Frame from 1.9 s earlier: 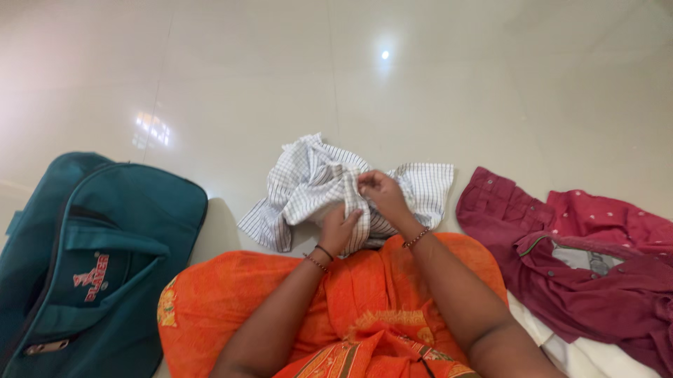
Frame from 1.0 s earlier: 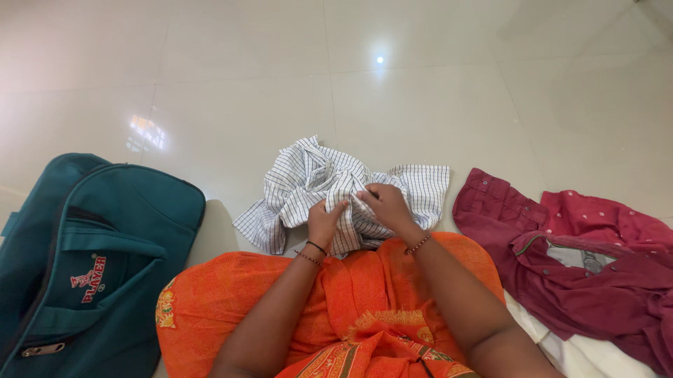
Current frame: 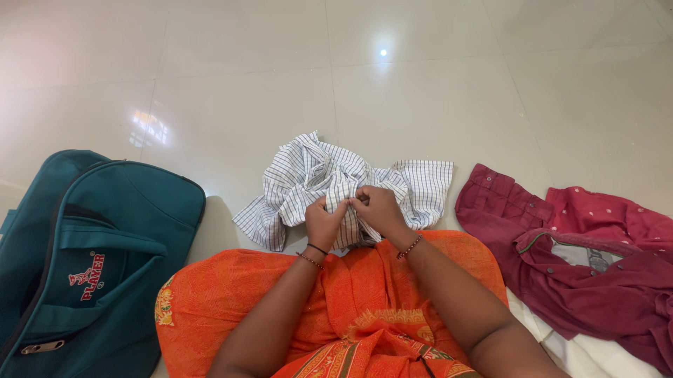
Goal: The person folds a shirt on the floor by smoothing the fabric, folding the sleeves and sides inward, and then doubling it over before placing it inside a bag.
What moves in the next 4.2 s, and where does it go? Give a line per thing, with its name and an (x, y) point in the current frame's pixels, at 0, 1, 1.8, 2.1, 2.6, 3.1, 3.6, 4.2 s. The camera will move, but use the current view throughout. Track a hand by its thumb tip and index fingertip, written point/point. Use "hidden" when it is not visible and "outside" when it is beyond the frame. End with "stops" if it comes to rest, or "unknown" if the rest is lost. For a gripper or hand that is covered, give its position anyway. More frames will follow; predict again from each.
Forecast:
white checked shirt: (339, 189) (337, 188) (338, 188) (338, 187) (338, 186) (338, 187) (336, 186) (322, 228)
left hand: (346, 200)/(342, 209) (344, 198)/(343, 203) (345, 201)/(330, 219) (345, 202)/(331, 220) (338, 197)/(336, 214) (335, 195)/(338, 209) (361, 214)/(351, 207) (267, 295)/(271, 288)
right hand: (352, 200)/(355, 201) (353, 194)/(350, 198) (346, 204)/(352, 205) (346, 207)/(353, 209) (342, 204)/(350, 202) (343, 197)/(344, 203) (346, 190)/(349, 201) (354, 200)/(374, 166)

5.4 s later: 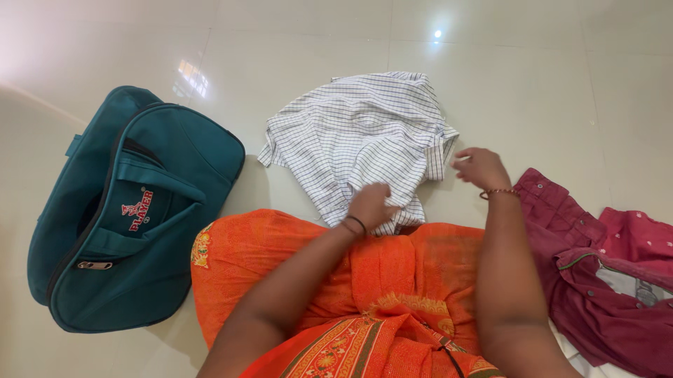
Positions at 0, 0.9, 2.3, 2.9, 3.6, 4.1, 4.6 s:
white checked shirt: (360, 142) (344, 137) (403, 180) (398, 183) (413, 156) (403, 94) (398, 77)
left hand: (397, 210)/(387, 197) (304, 175)/(307, 160) (329, 155)/(323, 156) (320, 149)/(315, 150) (302, 117)/(297, 116) (189, 3)/(182, 13) outside
right hand: (452, 166)/(456, 161) (425, 171)/(442, 146) (466, 142)/(466, 135) (460, 151)/(460, 148) (531, 127)/(538, 127) (666, 29)/(669, 26) (536, 52)/(539, 47)

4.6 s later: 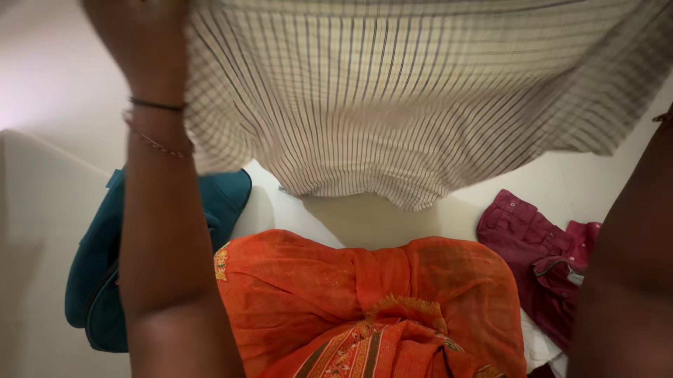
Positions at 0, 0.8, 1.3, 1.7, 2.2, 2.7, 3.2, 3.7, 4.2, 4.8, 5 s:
white checked shirt: (394, 94) (545, 185) (511, 182) (403, 152) (366, 135) (362, 136) (358, 141) (361, 134) (360, 134) (371, 145) (368, 141)
left hand: outside/(162, 10) (448, 244)/(428, 233) (406, 248)/(398, 240) (306, 201)/(305, 206) (332, 194)/(330, 174) (295, 209)/(295, 170) (350, 202)/(352, 184) (337, 230)/(330, 221) (334, 205)/(342, 183) (340, 201)/(343, 195) (356, 215)/(352, 208)
right hand: (520, 68)/(523, 64) (557, 38)/(559, 27) (517, 5)/outside (378, 25)/(374, 9) (392, 150)/(391, 143) (460, 186)/(464, 178) (452, 165)/(456, 170) (456, 157)/(457, 146) (453, 153)/(453, 149) (497, 167)/(508, 164) (449, 185)/(453, 176)

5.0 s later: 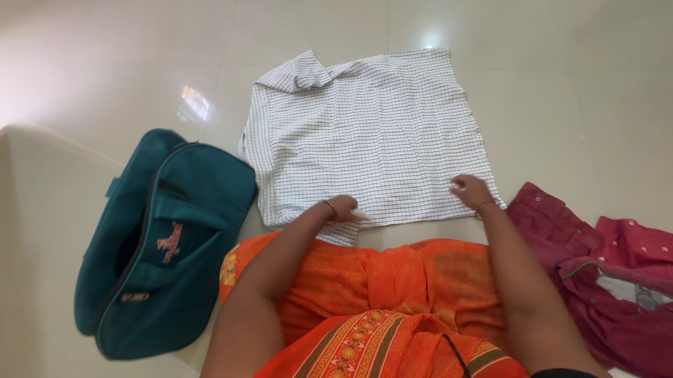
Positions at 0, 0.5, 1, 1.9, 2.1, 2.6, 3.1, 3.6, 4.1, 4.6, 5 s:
white checked shirt: (368, 145) (361, 157) (371, 167) (384, 168) (384, 165) (385, 167) (384, 164) (383, 170) (380, 163) (374, 165) (374, 168)
left hand: (358, 219)/(354, 212) (349, 230)/(354, 215) (353, 238)/(354, 235) (323, 164)/(319, 154) (337, 162)/(326, 143) (340, 156)/(329, 137) (339, 155)/(329, 136) (353, 160)/(348, 141) (334, 148)/(325, 130) (339, 142)/(328, 125) (356, 149)/(349, 131)
right hand: (450, 186)/(454, 177) (440, 217)/(436, 200) (451, 234)/(453, 226) (430, 179)/(436, 160) (422, 163)/(432, 145) (417, 150)/(429, 135) (407, 159)/(414, 142) (403, 151)/(415, 134) (391, 154)/(396, 136) (388, 153)/(392, 136) (401, 151)/(405, 135)

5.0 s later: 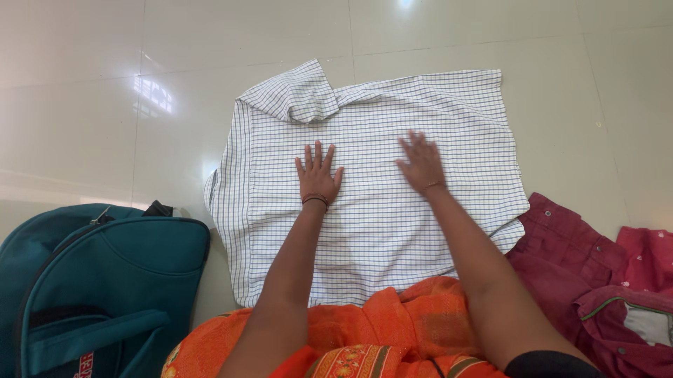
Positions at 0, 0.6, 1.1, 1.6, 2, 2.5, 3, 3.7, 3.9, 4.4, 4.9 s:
white checked shirt: (366, 187) (370, 187) (370, 187) (377, 184) (375, 181) (383, 193) (385, 189) (380, 192) stops
left hand: (342, 168)/(331, 145) (342, 167)/(333, 144) (342, 165)/(333, 143) (343, 166)/(334, 143) (343, 165)/(334, 143) (351, 190)/(341, 167) (332, 121)/(334, 106) (281, 54)/(274, 48) (299, 99)/(272, 73) (302, 150)/(284, 131) (301, 149)/(285, 130)
right hand: (396, 162)/(400, 139) (479, 145)/(493, 127) (357, 178)/(356, 154) (485, 138)/(504, 122) (373, 162)/(376, 135) (471, 137)/(496, 120) (441, 135)/(458, 117) (439, 133)/(453, 116) (440, 132)/(453, 115) (443, 108)/(458, 98) (401, 114)/(410, 91)

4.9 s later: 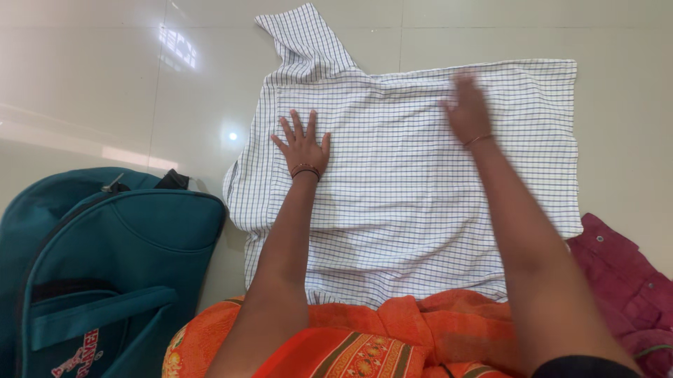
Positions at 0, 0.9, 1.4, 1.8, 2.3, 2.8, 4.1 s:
white checked shirt: (405, 181) (407, 176) (395, 172) (399, 170) (398, 167) (400, 166) (401, 136)
left hand: (327, 132)/(312, 111) (329, 130)/(314, 109) (336, 119)/(321, 98) (346, 151)/(334, 129) (342, 147)/(331, 124) (342, 144)/(331, 121) (350, 143)/(338, 119)
right hand: (437, 104)/(450, 79) (436, 160)/(446, 132) (431, 145)/(440, 121) (444, 140)/(459, 122) (374, 163)/(388, 137) (525, 149)/(553, 137) (363, 167)/(369, 140)

